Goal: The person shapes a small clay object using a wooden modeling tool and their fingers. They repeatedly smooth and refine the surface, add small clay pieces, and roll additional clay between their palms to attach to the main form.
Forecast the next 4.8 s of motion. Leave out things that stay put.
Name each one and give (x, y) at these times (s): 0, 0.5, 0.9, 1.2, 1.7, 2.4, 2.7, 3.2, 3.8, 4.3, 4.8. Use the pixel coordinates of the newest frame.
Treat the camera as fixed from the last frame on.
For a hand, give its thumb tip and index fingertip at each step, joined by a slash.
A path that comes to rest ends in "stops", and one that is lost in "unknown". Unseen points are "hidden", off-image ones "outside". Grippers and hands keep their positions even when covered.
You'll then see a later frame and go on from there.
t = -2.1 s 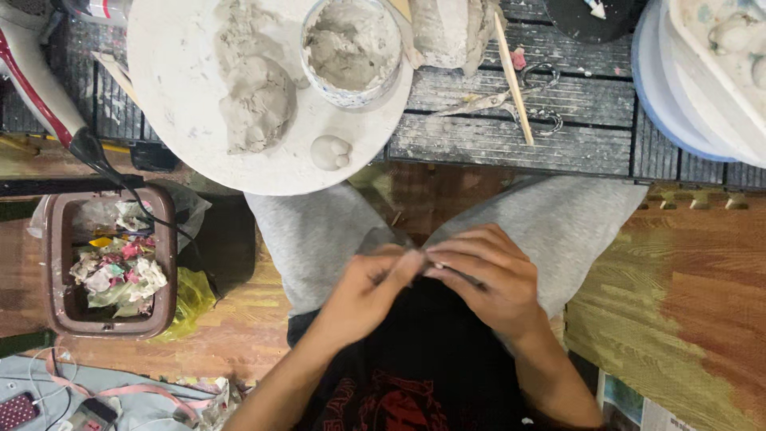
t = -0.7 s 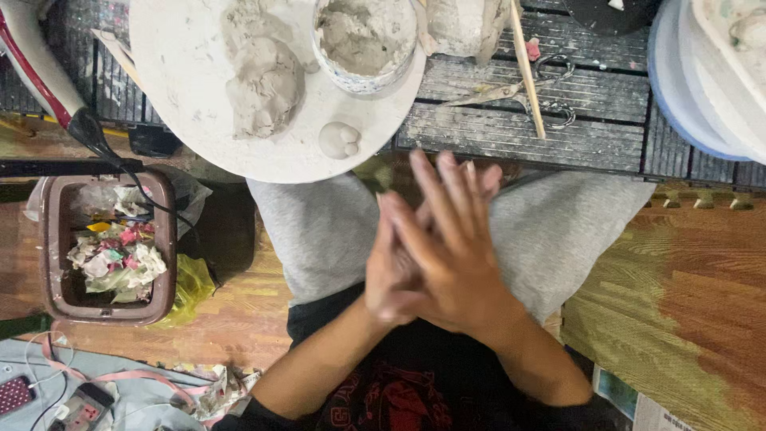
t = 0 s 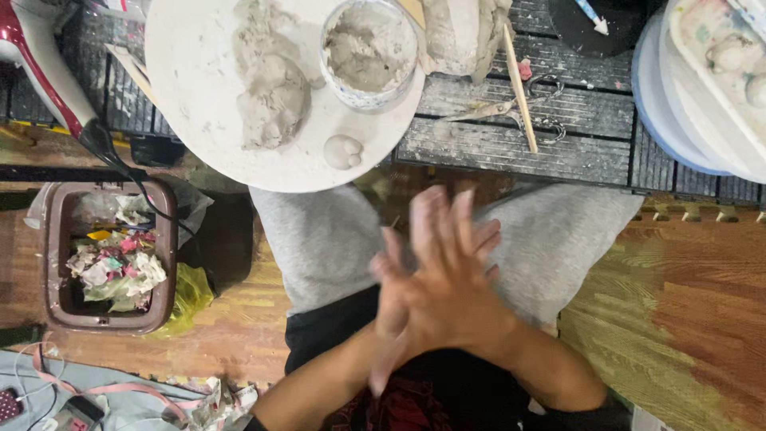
rounded gray clay figurine: (342, 151) (342, 151) (342, 151) (342, 151) (352, 175) (365, 209) (411, 284) (416, 311) (431, 325) (441, 332) (426, 319)
small gray clay pellet: hidden hidden (409, 301) (410, 298) (420, 301) (438, 307) (446, 310) (432, 332) (449, 351) (453, 358) (447, 337)
left hand: (379, 229)/(450, 194) (339, 232)/(433, 154) (363, 214)/(447, 197) (359, 203)/(446, 184) (353, 205)/(353, 152) (376, 227)/(372, 189) (419, 303)/(400, 264) (438, 329)/(407, 293) (442, 353)/(413, 318) (446, 357)/(418, 321) (446, 350)/(412, 318)
right hand: (388, 383)/(381, 276) (337, 323)/(366, 216) (391, 389)/(435, 252) (402, 319)/(405, 292) (442, 311)/(457, 294) (445, 317)/(458, 298) (434, 328)/(455, 300) (413, 352)/(436, 334) (433, 374)/(456, 360) (439, 382)/(467, 363) (457, 385)/(484, 329)

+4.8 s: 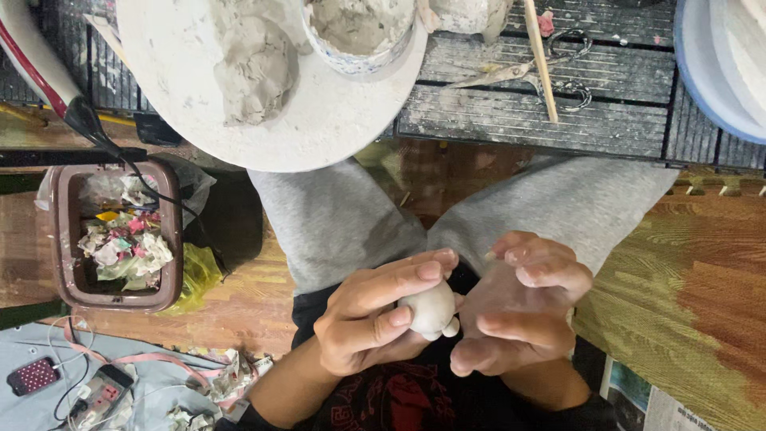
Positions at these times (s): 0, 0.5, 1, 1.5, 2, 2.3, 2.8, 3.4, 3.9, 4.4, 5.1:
rounded gray clay figurine: (429, 308) (425, 303) (429, 299) (434, 314) (431, 330) (448, 326) (477, 338) (464, 339) (466, 330) (453, 332) (450, 329)
small gray clay pellet: (451, 327) (453, 308) (449, 318) (441, 339) (428, 359) (444, 356) hidden hidden hidden hidden hidden
left hand: (451, 338)/(412, 309) (448, 326)/(408, 309) (448, 331)/(414, 295) (444, 346)/(437, 295) (430, 377)/(431, 299) (430, 369)/(409, 298) (488, 400)/(452, 362) (474, 386)/(461, 372) (454, 357)/(446, 305) (428, 348)/(417, 273) (429, 363)/(422, 265)
right hand: (461, 375)/(493, 317) (443, 336)/(466, 323) (468, 357)/(466, 314) (437, 393)/(460, 360) (444, 374)/(452, 325) (455, 369)/(472, 319) (462, 354)/(510, 325) (468, 356)/(505, 345) (473, 350)/(485, 364) (460, 359)/(471, 367) (459, 355)/(465, 351)

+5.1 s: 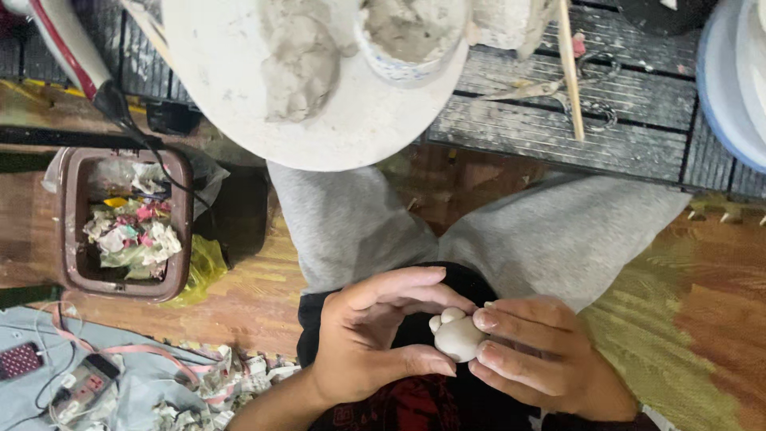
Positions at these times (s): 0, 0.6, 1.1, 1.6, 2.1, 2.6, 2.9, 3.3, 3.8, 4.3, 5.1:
rounded gray clay figurine: (458, 336) (468, 321) (462, 303) (451, 294) (461, 292) (490, 264) (472, 276) (464, 294) (438, 282) (363, 237) (381, 247)
left hand: (444, 368)/(442, 271) (434, 371)/(426, 256) (411, 293)/(432, 283) (422, 311)/(429, 267) (414, 290)/(432, 258) (419, 295)/(424, 271) (466, 338)/(435, 318) (472, 330)/(453, 325) (455, 321)/(425, 258) (376, 256)/(354, 214) (392, 264)/(379, 225)
right hand: (468, 363)/(476, 359) (466, 339)/(479, 344) (459, 328)/(477, 327) (450, 318)/(460, 314) (456, 315)/(478, 309) (504, 281)/(516, 259) (499, 294)/(498, 264) (492, 316)/(493, 282) (458, 294)/(461, 261) (380, 140)/(381, 108) (331, 91)/(336, 72)

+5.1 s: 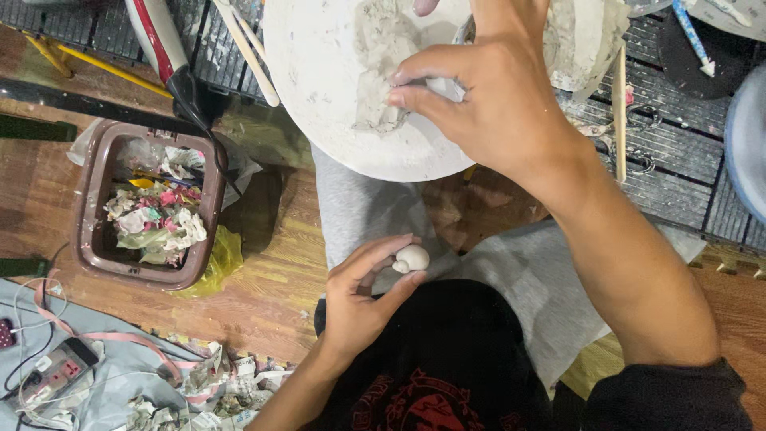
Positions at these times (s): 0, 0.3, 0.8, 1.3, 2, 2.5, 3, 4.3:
rounded gray clay figurine: (410, 259) (411, 257) (413, 256) (413, 256) (414, 256) (441, 233) stops
left hand: (419, 277)/(412, 237) (419, 275)/(411, 236) (422, 273)/(414, 235) (421, 274)/(413, 236) (421, 275)/(414, 236) (450, 245)/(449, 211) stops
right hand: (398, 105)/(407, 89) (403, 106)/(416, 91) (422, 119)/(409, 79) (420, 112)/(420, 89) (432, 109)/(447, 92) (487, 227)/(484, 212) (463, 235)/(466, 228) (480, 228)/(473, 219)

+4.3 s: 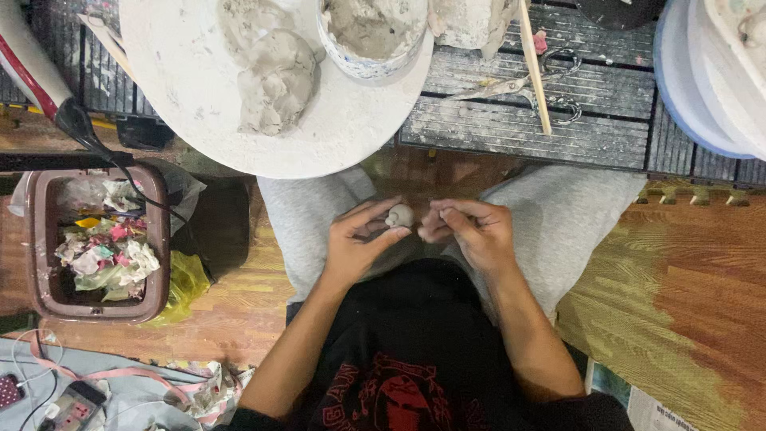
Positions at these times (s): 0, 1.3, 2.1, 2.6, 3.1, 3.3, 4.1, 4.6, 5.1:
rounded gray clay figurine: (400, 217) (401, 216) (401, 217) (401, 216) (398, 227) (406, 244) (430, 312) (430, 311) (437, 316)
tiny gray clay pellet: hidden (463, 220) (469, 232) (466, 230) (464, 228) (471, 264) (475, 308) (474, 312) (469, 334)
left hand: (412, 228)/(406, 190) (412, 225)/(407, 189) (414, 225)/(408, 188) (413, 224)/(408, 187) (408, 240)/(404, 205) (412, 266)/(410, 222) (432, 346)/(436, 280) (433, 344)/(439, 284) (419, 333)/(434, 316)
right hand: (437, 205)/(428, 198) (468, 206)/(447, 208) (456, 238)/(469, 221) (460, 216)/(447, 199) (471, 232)/(458, 222) (478, 271)/(476, 256) (483, 324)/(487, 296) (476, 329)/(486, 305) (451, 362)/(472, 339)

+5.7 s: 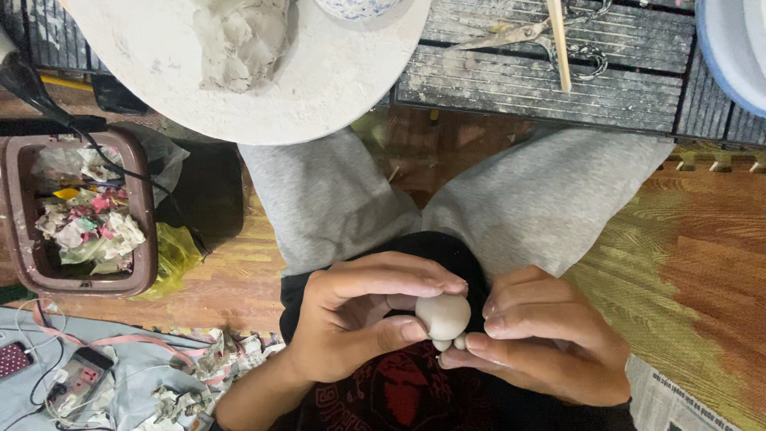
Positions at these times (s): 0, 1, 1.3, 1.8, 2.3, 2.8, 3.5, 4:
rounded gray clay figurine: (443, 316) (447, 329) (450, 330) (456, 346) (449, 338) (449, 334) (443, 320) (460, 323)
tiny gray clay pellet: (461, 342) (462, 357) (466, 363) (474, 373) (475, 349) (474, 344) (467, 339) hidden
left hand: (420, 331)/(435, 285) (417, 336)/(439, 292) (424, 338)/(442, 291) (424, 364)/(443, 302) (429, 374)/(423, 318) (440, 367)/(417, 327) (414, 340)/(419, 273) (436, 344)/(446, 309)
right hand: (445, 366)/(473, 346) (447, 371)/(473, 373) (455, 366)/(470, 369) (486, 407)/(509, 371) (482, 377)/(484, 340) (479, 359)/(482, 354) (462, 371)/(483, 353) (453, 366)/(475, 371)

